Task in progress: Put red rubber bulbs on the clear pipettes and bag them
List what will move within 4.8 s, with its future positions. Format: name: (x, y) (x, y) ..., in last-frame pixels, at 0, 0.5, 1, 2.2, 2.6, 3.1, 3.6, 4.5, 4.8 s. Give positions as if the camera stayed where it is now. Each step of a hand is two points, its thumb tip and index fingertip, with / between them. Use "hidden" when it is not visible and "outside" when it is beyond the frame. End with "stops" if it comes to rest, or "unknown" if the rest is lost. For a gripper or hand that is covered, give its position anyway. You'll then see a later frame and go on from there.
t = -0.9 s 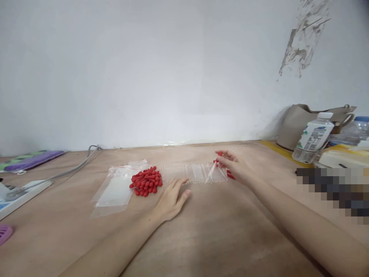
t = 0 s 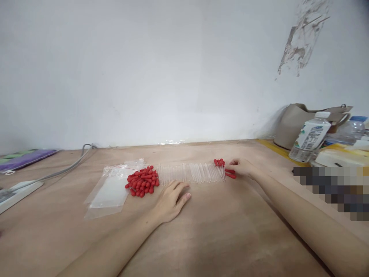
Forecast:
red rubber bulb: (230, 171) (230, 169) (210, 173) (200, 187) (200, 191) (199, 191) (198, 193) (231, 151) (235, 159)
clear pipette: hidden hidden hidden (186, 188) (187, 191) (187, 192) (187, 193) (232, 166) (236, 171)
left hand: (189, 194)/(192, 188) (180, 182)/(180, 184) (187, 168)/(181, 168) (183, 190)/(185, 192) (184, 193)/(184, 198) (184, 194)/(186, 195) (184, 194)/(189, 194) (186, 194)/(188, 184) (187, 195)/(190, 189)
right hand: (225, 167)/(231, 170) (229, 169)/(235, 171) (209, 173)/(209, 171) (200, 190)/(195, 189) (199, 191)/(195, 192) (199, 193)/(195, 191) (196, 194)/(193, 194) (227, 153)/(227, 152) (230, 162)/(231, 160)

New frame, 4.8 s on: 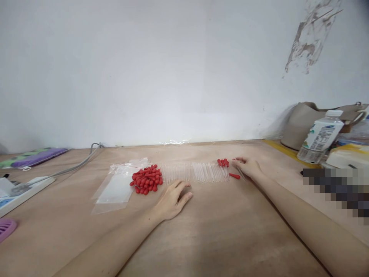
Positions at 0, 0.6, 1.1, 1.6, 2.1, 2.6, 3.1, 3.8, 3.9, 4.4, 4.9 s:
red rubber bulb: (239, 159) (236, 161) (233, 164) stops
red rubber bulb: (235, 176) (233, 175) (236, 174) (240, 169) (231, 161) (204, 180) (205, 182) (205, 188) (205, 188) (206, 186) (204, 189)
clear pipette: hidden hidden hidden hidden (188, 176) (192, 183) (192, 183) (193, 188) stops
left hand: (191, 194)/(193, 188) (190, 194)/(191, 195) (195, 168)/(191, 170) (197, 168)/(192, 168) (186, 179)/(188, 181) (187, 186)/(192, 184) (188, 187)/(193, 185) (186, 190)/(196, 187) (185, 190)/(196, 187) (189, 190)/(195, 186) (189, 191)/(196, 189)
right hand: (234, 162)/(236, 160) (230, 173)/(233, 174) (231, 174)/(234, 175) (235, 167)/(238, 172) (226, 163)/(226, 160) (204, 181)/(199, 181) (202, 186)/(200, 184) (204, 189)/(200, 190) (204, 190)/(199, 190) (205, 187)/(201, 188) (201, 191)/(199, 193)

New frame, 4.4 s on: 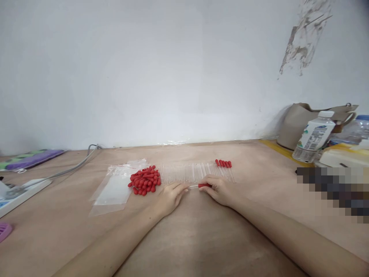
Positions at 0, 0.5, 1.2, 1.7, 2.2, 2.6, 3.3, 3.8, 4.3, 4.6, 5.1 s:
red rubber bulb: (203, 185) (201, 189) (215, 156) (227, 156) (226, 158) stops
clear pipette: (191, 187) (189, 189) (202, 172) (231, 168) hidden hidden hidden hidden hidden hidden hidden
red rubber bulb: hidden hidden hidden hidden hidden hidden (154, 167) (150, 162) (188, 187) (187, 186) (190, 193)
clear pipette: hidden hidden hidden hidden hidden (210, 172) (207, 179) (206, 179) (203, 181) (201, 186) (202, 191)
left hand: (186, 190)/(193, 186) (187, 191)/(194, 189) (188, 190)/(192, 179) (189, 191)/(193, 185) (189, 191)/(192, 187) (189, 191)/(191, 190) (159, 169)/(158, 170) (154, 161)/(152, 164) (190, 188)/(189, 185) (190, 189)/(190, 188) (192, 195)/(195, 195)
right hand: (203, 187)/(199, 188) (199, 191)/(196, 193) (210, 158)/(210, 154) (223, 159)/(225, 158) (212, 168)/(217, 171) (210, 169)/(211, 170) (211, 182)/(205, 177) (210, 182)/(203, 179) (210, 183)/(208, 185) (208, 188)/(205, 190) (207, 191)/(204, 195)

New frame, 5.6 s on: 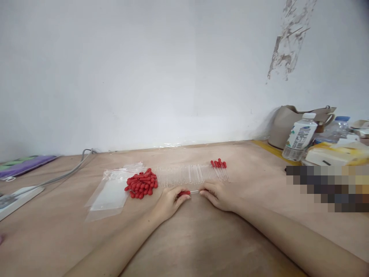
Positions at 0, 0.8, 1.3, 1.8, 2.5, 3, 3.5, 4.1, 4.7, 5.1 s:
red rubber bulb: (186, 192) (184, 194) (199, 164) (228, 164) hidden hidden hidden hidden hidden hidden
clear pipette: (198, 192) (196, 193) (211, 170) (233, 171) hidden hidden hidden hidden hidden hidden
left hand: (189, 195)/(190, 193) (188, 196)/(190, 196) (184, 194)/(184, 180) (185, 194)/(187, 189) (185, 194)/(186, 194) stops
right hand: (203, 192)/(200, 194) (198, 192)/(198, 198) (212, 170)/(215, 176) (229, 169)/(236, 175) (218, 168)/(223, 170) (219, 169)/(220, 170) (217, 167)/(219, 171) (214, 164)/(220, 169) (232, 159)/(231, 155) unknown

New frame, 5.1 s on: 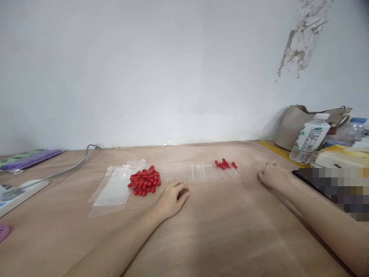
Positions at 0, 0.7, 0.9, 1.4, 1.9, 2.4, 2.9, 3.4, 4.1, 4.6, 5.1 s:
clear pipette: hidden hidden (224, 159) (236, 162) (257, 158) (240, 158) (242, 160) (245, 162) (248, 158) (197, 187) (198, 186)
clear pipette with red bulb: hidden hidden hidden (260, 174) (247, 170) (236, 173) stops
clear pipette with red bulb: hidden hidden hidden (267, 177) (267, 177) (267, 177) (267, 177) (242, 174) (239, 173) stops
left hand: (189, 193)/(190, 193) (189, 193)/(190, 193) (189, 193)/(190, 193) (161, 174)/(161, 174) (165, 177)/(165, 177) (164, 178)/(164, 177) (158, 173)/(156, 176) (159, 173)/(158, 174) (158, 172)/(155, 177) (148, 166)/(147, 167) unknown

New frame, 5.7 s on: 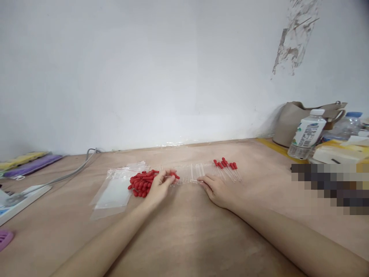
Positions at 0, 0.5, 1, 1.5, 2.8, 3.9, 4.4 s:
clear pipette: (197, 181) (196, 183) (195, 187) (197, 190) (196, 194) (238, 165) (243, 170)
red rubber bulb: (175, 175) (182, 185) (183, 188) (185, 192) (184, 195) (232, 160) (237, 164)
left hand: (174, 174)/(175, 172) (184, 186)/(183, 183) (188, 190)/(190, 189) (189, 193)/(191, 194) (189, 197)/(191, 197) (182, 194)/(185, 186) (183, 194)/(185, 190)
right hand: (203, 183)/(197, 182) (202, 186)/(197, 184) (199, 189)/(194, 190) (201, 190)/(195, 190) (197, 194)/(199, 199) (236, 164)/(240, 170) (232, 167)/(236, 170)

